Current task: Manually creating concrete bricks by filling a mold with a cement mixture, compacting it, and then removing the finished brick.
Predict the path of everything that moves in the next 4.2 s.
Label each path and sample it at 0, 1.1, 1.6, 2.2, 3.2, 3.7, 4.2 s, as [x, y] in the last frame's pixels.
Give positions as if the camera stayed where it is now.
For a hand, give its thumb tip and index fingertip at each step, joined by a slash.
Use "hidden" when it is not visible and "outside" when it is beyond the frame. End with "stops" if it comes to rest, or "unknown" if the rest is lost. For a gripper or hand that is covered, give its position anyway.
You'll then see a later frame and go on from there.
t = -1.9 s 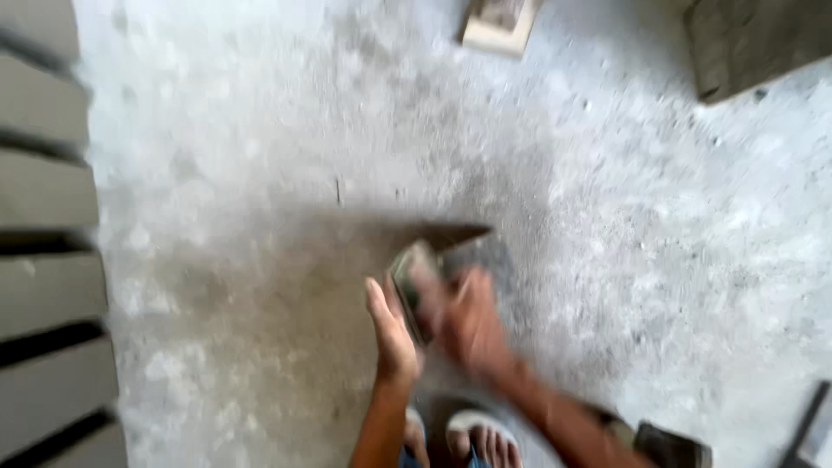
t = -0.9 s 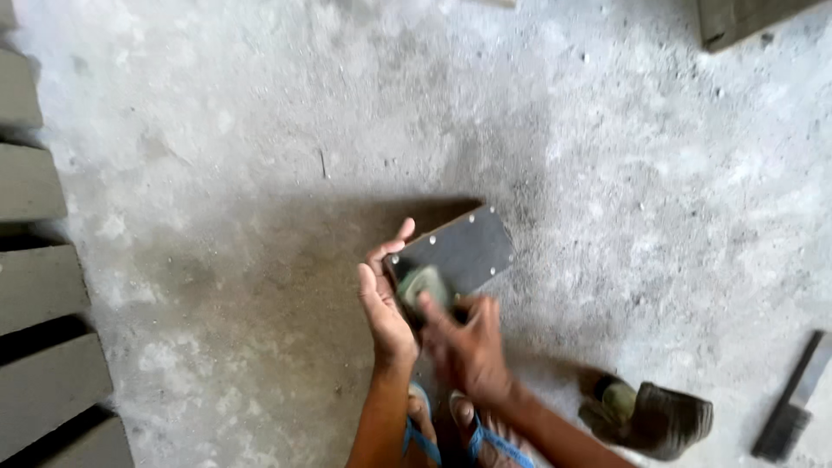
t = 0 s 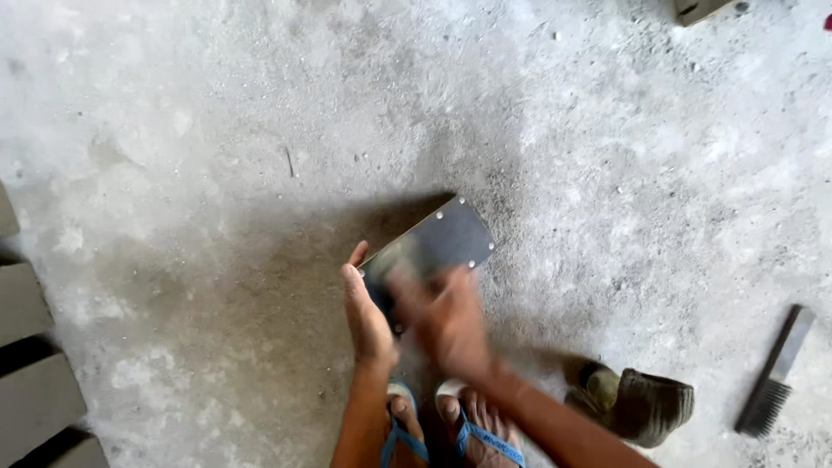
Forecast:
black rectangular plate with screws: [428, 257] hidden hidden hidden outside hidden hidden

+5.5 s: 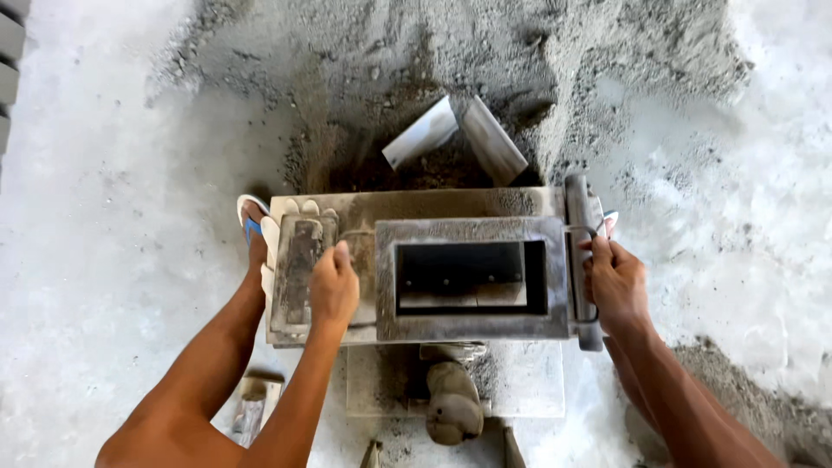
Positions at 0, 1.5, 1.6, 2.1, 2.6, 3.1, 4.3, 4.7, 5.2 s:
metal scraper plate: [420, 133] outside outside [423, 10] outside outside outside [506, 12] outside
metal scraper plate: [494, 140] outside outside [500, 35] outside outside [571, 55] [566, 39] outside
left hand: [336, 249]/[353, 272] outside outside [415, 41]/[415, 41] outside outside outside [471, 30]/[473, 36] [346, 33]/[341, 26]
right hand: [600, 242]/[579, 254] outside outside [511, 60]/[509, 37] outside outside [581, 49]/[587, 34] [565, 61]/[558, 42] [481, 0]/outside

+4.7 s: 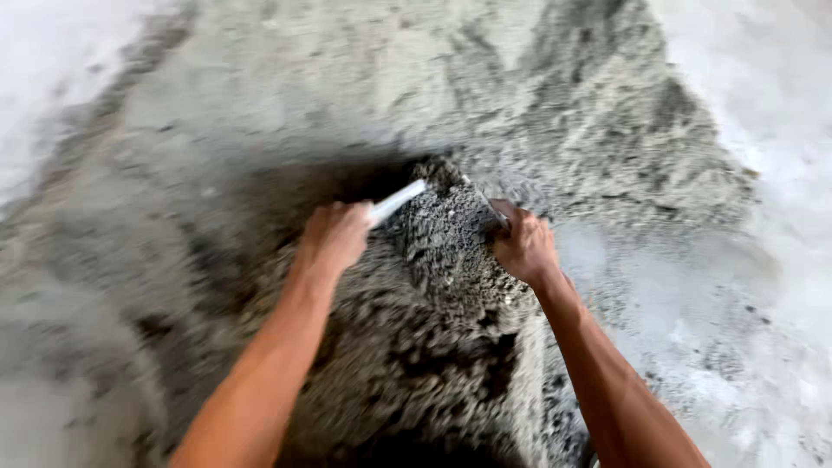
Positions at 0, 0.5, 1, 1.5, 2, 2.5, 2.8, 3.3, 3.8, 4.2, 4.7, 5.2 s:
metal scraper plate: [391, 204] [150, 251] [191, 270] [271, 373] [283, 409] [307, 397] outside outside outside outside [298, 435] outside
metal scraper plate: [487, 208] [297, 209] [236, 226] [371, 307] [465, 354] [454, 355] [492, 361] outside outside outside outside outside
left hand: [347, 237]/[356, 235] [147, 298]/[144, 282] [199, 290]/[208, 307] [266, 416]/[266, 396] [278, 449]/[280, 436] [312, 443]/[309, 422] outside outside outside outside outside/[288, 446] outside
right hand: [494, 238]/[478, 210] [343, 217]/[321, 201] [255, 227]/[251, 213] [412, 312]/[407, 303] [478, 380]/[489, 386] [451, 386]/[465, 365] [484, 405]/[483, 396] outside outside outside outside outside

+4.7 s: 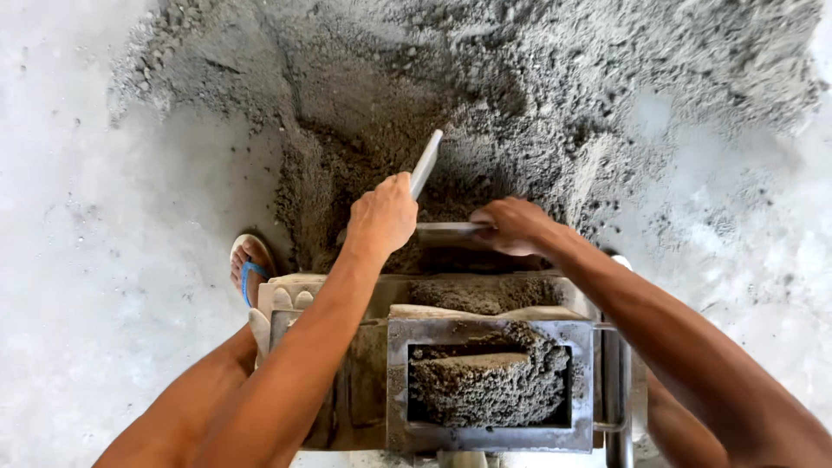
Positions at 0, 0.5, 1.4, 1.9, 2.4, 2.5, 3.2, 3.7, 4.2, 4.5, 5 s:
metal scraper plate: [421, 172] [389, 245] [454, 319] [441, 260] [392, 223] [382, 246] [452, 332] [525, 390] [330, 358] [413, 196] [456, 207]
metal scraper plate: [455, 234] [489, 254] [590, 362] [553, 316] [448, 248] [456, 268] [565, 325] [474, 397] [637, 406] [582, 195] [529, 202]
left hand: [412, 201]/[407, 183] [389, 256]/[371, 221] [442, 387]/[435, 341] [418, 318]/[425, 279] [393, 270]/[374, 243] [387, 286]/[366, 255] [452, 419]/[436, 369] [484, 411]/[512, 383] [338, 391]/[323, 379] [405, 214]/[396, 197] [379, 280]/[368, 294]
right hand: [490, 242]/[484, 240] [495, 256]/[492, 255] [626, 465]/[597, 426] [603, 367]/[589, 338] [474, 266]/[472, 255] [485, 273]/[474, 260] [588, 429]/[576, 381] [530, 423]/[522, 415] [652, 430]/[660, 441] [591, 215]/[599, 208] [622, 290]/[615, 278]

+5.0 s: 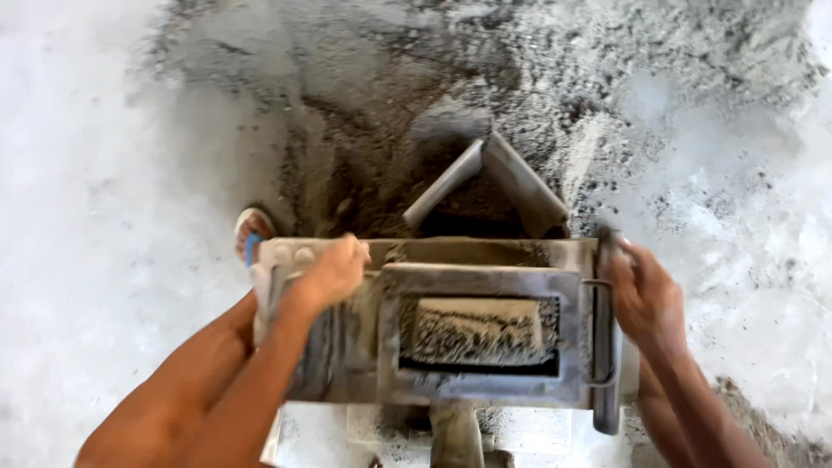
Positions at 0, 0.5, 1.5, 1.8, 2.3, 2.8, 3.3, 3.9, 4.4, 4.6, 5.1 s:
wooden press block with handle: [260, 416] [260, 416] [268, 427] [257, 435] [92, 420] [482, 356] [494, 338] [494, 338] [481, 338] [488, 334] [474, 336]
metal pipe: [606, 331] [606, 331] [606, 331] [606, 331] [606, 331] [606, 331] [624, 335] outside outside outside outside
left hand: [371, 245]/[361, 260] [250, 300]/[257, 300] [282, 423]/[255, 409] [252, 425]/[247, 425] [83, 435]/[46, 398] [530, 385]/[508, 322] [549, 372]/[530, 318] [484, 377]/[467, 278] [437, 369]/[437, 294] [434, 369]/[434, 295] [433, 377]/[431, 298]
right hand: [610, 253]/[603, 244] [474, 281]/[458, 284] [216, 442]/[210, 431] [215, 434]/[216, 429] [88, 418]/[103, 406] [623, 322]/[637, 304] [596, 318]/[616, 316] outside/[617, 446] [529, 398]/[521, 429] [588, 446]/[558, 455] [520, 403]/[516, 427]

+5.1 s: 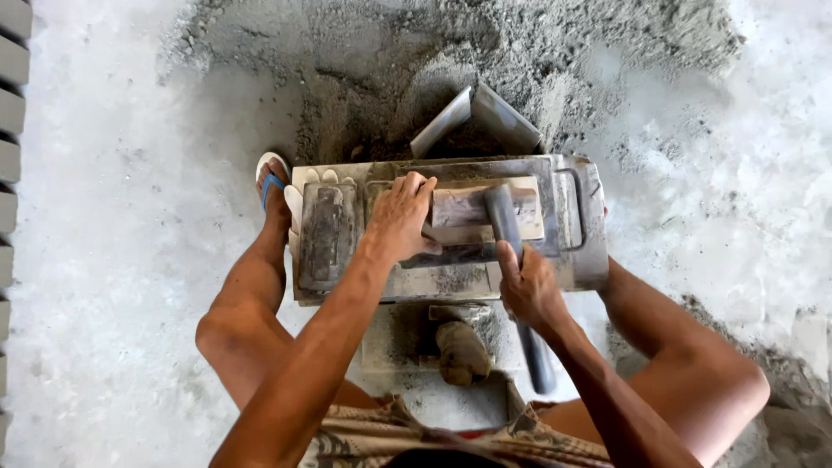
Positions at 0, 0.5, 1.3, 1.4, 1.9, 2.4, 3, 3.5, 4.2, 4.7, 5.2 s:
wooden press block with handle: [468, 211] [471, 218] [474, 216] [474, 216] [474, 216] [474, 216] [479, 211] [468, 222] [479, 216] [465, 191] [116, 256]
metal pipe: [519, 287] [493, 296] [316, 273] [316, 279] [309, 292] [408, 302] [512, 288] [518, 281] [602, 273] [537, 268] hidden
left hand: [437, 251]/[432, 184] [436, 254]/[426, 181] [261, 290]/[202, 279] [258, 299]/[207, 288] [210, 249]/[225, 258] [335, 194]/[339, 187] [441, 252]/[449, 171] [436, 250]/[443, 192] [495, 248]/[497, 196] [466, 196]/[465, 163] [154, 258]/[104, 227]
right hand: [505, 240]/[505, 274] [475, 233]/[477, 282] [283, 234]/[300, 267] [283, 245]/[301, 277] [276, 263]/[296, 291] [386, 250]/[390, 284] [501, 238]/[499, 270] [507, 263]/[504, 255] [583, 221]/[578, 258] [522, 199]/[484, 171] [144, 235]/[99, 219]

